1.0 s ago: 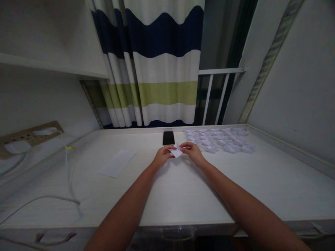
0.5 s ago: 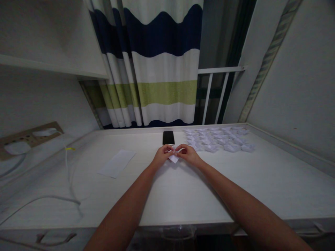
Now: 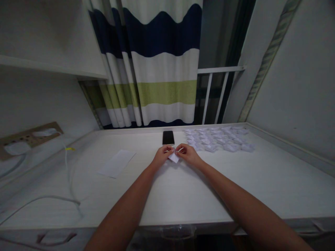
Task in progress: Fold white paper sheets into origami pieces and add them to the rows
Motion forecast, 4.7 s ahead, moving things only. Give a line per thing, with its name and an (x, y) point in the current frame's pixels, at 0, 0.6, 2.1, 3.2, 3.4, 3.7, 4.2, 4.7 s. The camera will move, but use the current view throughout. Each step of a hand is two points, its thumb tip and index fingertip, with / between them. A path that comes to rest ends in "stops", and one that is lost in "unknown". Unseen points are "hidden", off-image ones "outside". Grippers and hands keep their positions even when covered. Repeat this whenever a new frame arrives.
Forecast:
folded white origami paper: (174, 157) (174, 158) (172, 158) (171, 159) (172, 158) (175, 151) stops
right hand: (175, 153)/(176, 152) (176, 153)/(176, 154) (175, 155)/(172, 153) (173, 155)/(174, 155) (173, 154)/(175, 153) (177, 149)/(180, 147) stops

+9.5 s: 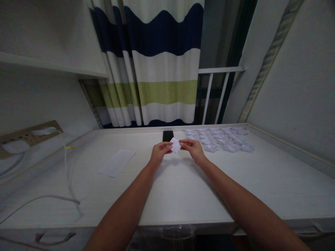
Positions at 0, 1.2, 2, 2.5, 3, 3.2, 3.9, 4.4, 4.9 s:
right hand: (180, 144)/(179, 142) (176, 148)/(176, 149) (175, 150)/(177, 149) (177, 147)/(177, 145) (177, 150)/(176, 145) (177, 149)/(176, 145) (179, 148)/(177, 145) stops

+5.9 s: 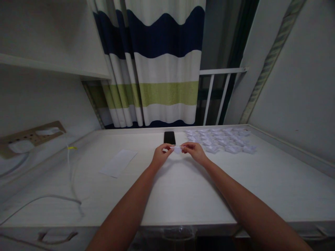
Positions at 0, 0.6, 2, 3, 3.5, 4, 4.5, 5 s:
left hand: (174, 149)/(174, 148) (176, 151)/(176, 152) (179, 156)/(177, 156) (180, 156)/(176, 155) (177, 150)/(177, 153) (177, 151)/(177, 151) (179, 154)/(179, 150) (180, 157)/(179, 151)
right hand: (181, 148)/(180, 148) (178, 151)/(178, 151) (177, 152)/(177, 153) (177, 153)/(178, 152) (179, 149)/(178, 149) (180, 147)/(180, 149) (178, 148)/(180, 149) (176, 153)/(178, 150)

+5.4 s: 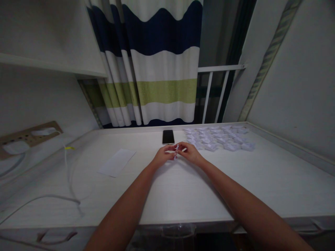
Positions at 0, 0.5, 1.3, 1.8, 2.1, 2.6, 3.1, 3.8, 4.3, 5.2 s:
left hand: (178, 155)/(176, 148) (177, 152)/(176, 146) (174, 149)/(175, 147) (175, 151)/(172, 146) (178, 156)/(174, 143) (177, 156)/(175, 145) (179, 157)/(178, 152) (179, 155)/(177, 150) (180, 157)/(177, 148) (181, 158)/(180, 147)

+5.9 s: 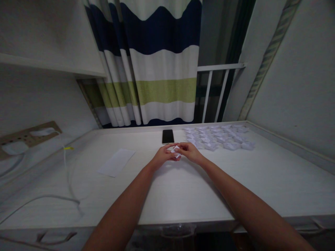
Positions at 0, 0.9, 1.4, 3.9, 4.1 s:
left hand: (179, 155)/(179, 144) (176, 150)/(178, 145) (173, 148)/(173, 147) unknown

